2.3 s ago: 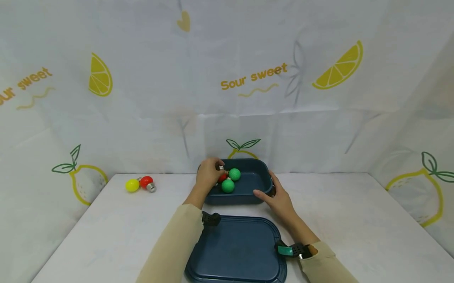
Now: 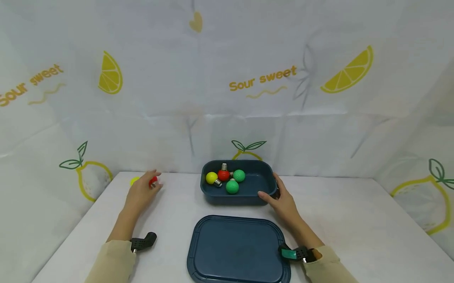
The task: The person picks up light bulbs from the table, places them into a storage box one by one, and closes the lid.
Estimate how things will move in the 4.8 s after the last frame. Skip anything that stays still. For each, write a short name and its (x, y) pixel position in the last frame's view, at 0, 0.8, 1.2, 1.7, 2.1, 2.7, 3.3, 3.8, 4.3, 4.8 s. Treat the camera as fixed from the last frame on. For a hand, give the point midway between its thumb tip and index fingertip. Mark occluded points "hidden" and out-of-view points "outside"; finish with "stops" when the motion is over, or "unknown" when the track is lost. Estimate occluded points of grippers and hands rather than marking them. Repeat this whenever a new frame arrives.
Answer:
red light bulb: (153, 182) (158, 186) (161, 185) (168, 189) (169, 189) (184, 181) (211, 171) (224, 173) (227, 178) (229, 181)
left hand: (164, 180) (169, 186) (172, 184) (174, 181) (175, 181) (191, 174) (218, 167) (231, 167) (235, 173) (237, 177)

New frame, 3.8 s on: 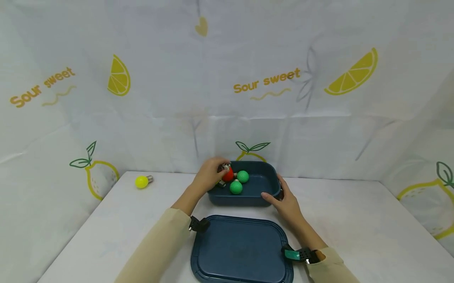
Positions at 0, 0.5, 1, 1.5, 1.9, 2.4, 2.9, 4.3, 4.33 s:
red light bulb: (228, 174) (231, 178) (233, 182) (233, 182) (230, 185) stops
left hand: (234, 168) (239, 173) (241, 177) (241, 177) (237, 170) (211, 168) (175, 171) (154, 186) (155, 186)

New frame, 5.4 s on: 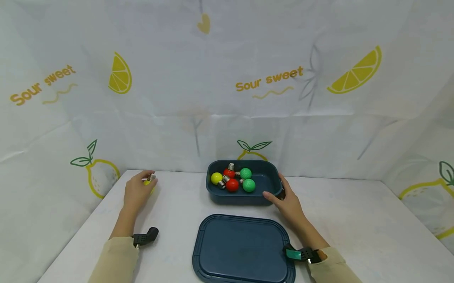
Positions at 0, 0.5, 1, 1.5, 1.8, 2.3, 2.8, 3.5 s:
yellow light bulb: (150, 184) (159, 172) (185, 172) (209, 173) (220, 182) (225, 188) stops
left hand: (158, 176) (167, 165) (192, 166) (217, 166) (227, 174) (235, 184) (236, 182) (236, 179)

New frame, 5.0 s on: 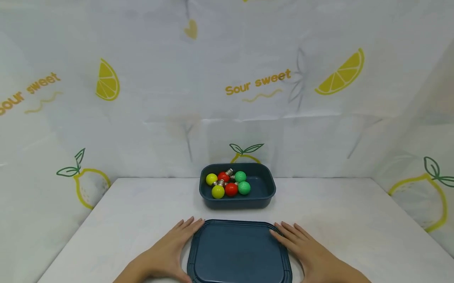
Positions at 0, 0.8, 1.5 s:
dark blue box lid: (239, 252) (245, 225) (244, 161)
left hand: (206, 251) (195, 216) (178, 155)

